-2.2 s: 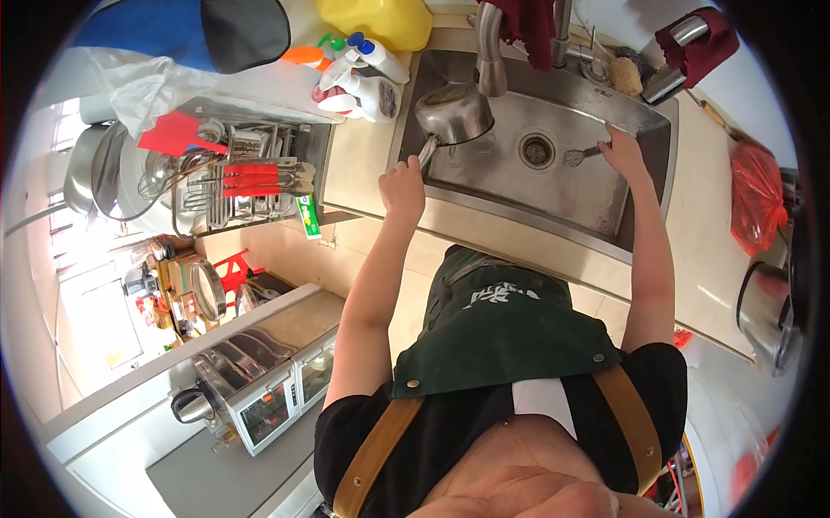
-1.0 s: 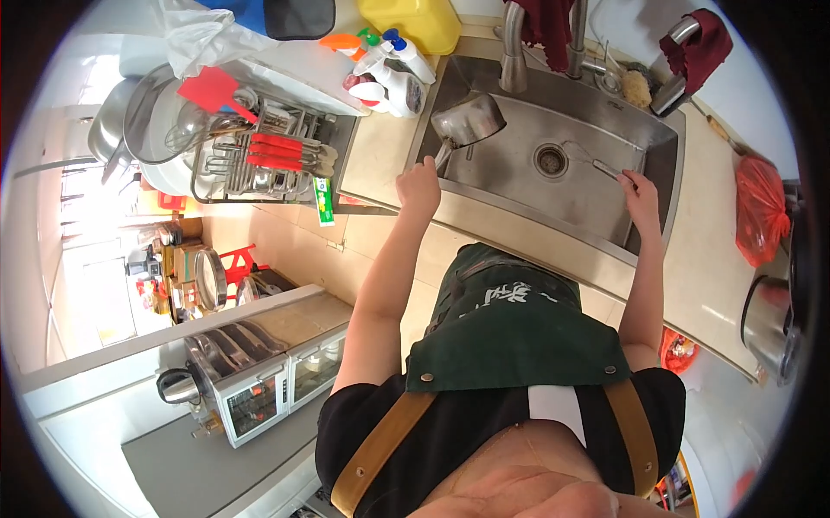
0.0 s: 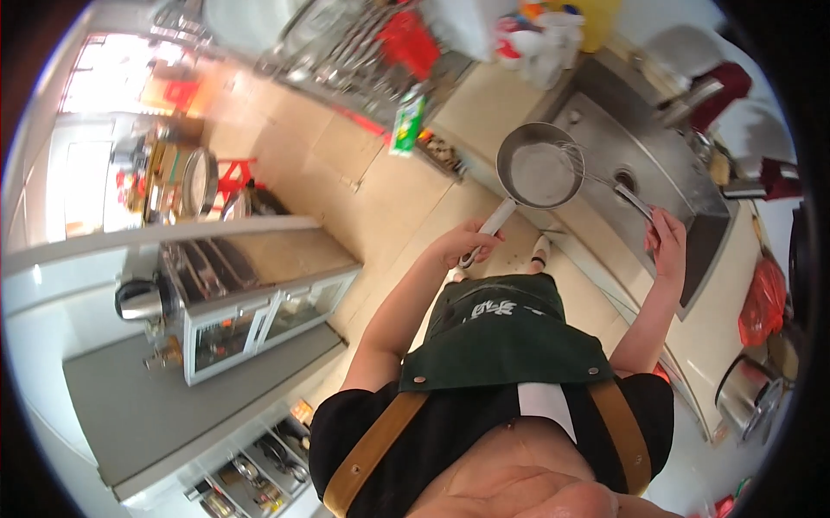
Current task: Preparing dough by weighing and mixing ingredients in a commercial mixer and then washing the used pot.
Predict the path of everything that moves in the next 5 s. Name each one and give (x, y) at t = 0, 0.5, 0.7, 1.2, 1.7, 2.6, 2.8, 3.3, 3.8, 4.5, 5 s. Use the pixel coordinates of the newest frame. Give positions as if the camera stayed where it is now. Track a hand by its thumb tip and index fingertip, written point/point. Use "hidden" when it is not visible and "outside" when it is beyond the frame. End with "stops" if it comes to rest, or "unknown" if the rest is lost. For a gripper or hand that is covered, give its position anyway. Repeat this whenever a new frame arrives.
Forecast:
small steel saucepan: (539, 166) (324, 211) (295, 193) (233, 160) (213, 139) (176, 123) (173, 132) (156, 151) (153, 176) (148, 225) (146, 261)
small metal whisk: (607, 184) (326, 214) (292, 191) (229, 159) (217, 137) (179, 119) (175, 128) (158, 147) (154, 173) (149, 221) (146, 258)
left hand: (497, 242)/(501, 239) (341, 283)/(344, 279) (317, 253)/(319, 249) (251, 188)/(255, 189) (226, 157)/(228, 158) (187, 125)/(188, 126) (183, 130)/(184, 131) (165, 147)/(166, 147) (161, 164)/(162, 165) (152, 208)/(154, 209) (149, 244)/(150, 245)
right hand: (658, 211)/(647, 206) (351, 203)/(356, 195) (306, 187)/(309, 179) (238, 154)/(238, 143) (247, 104)/(252, 96) (204, 82)/(205, 79) (193, 97)/(194, 93) (218, 93)/(220, 91) (194, 113)/(196, 111) (176, 171)/(177, 169) (172, 203)/(172, 199)

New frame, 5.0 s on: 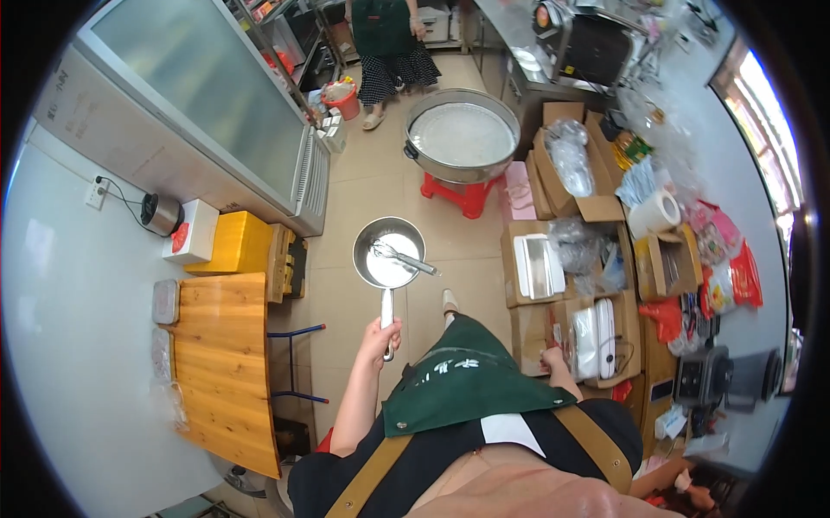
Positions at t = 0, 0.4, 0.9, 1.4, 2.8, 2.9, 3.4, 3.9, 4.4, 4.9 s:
small steel saucepan: (389, 253) (361, 162) (396, 100) (413, 71) (375, 30) (382, 24) outside outside outside outside
small metal whisk: (402, 258) (371, 149) (399, 86) (420, 55) (375, 17) (383, 11) outside outside outside outside
left hand: (400, 325)/(398, 323) (373, 227)/(372, 227) (383, 149)/(383, 150) (406, 111)/(406, 112) (367, 51)/(367, 53) (376, 44)/(375, 45) (403, 4)/(403, 5) outside outside outside
right hand: (538, 350)/(539, 359) (502, 223)/(506, 227) (498, 264)/(499, 269) (515, 223)/(515, 228) (467, 148)/(473, 155) (475, 139)/(479, 144) (470, 47)/(472, 50) (477, 56)/(474, 58) (494, 16)/(493, 19) (545, 15)/(543, 19)

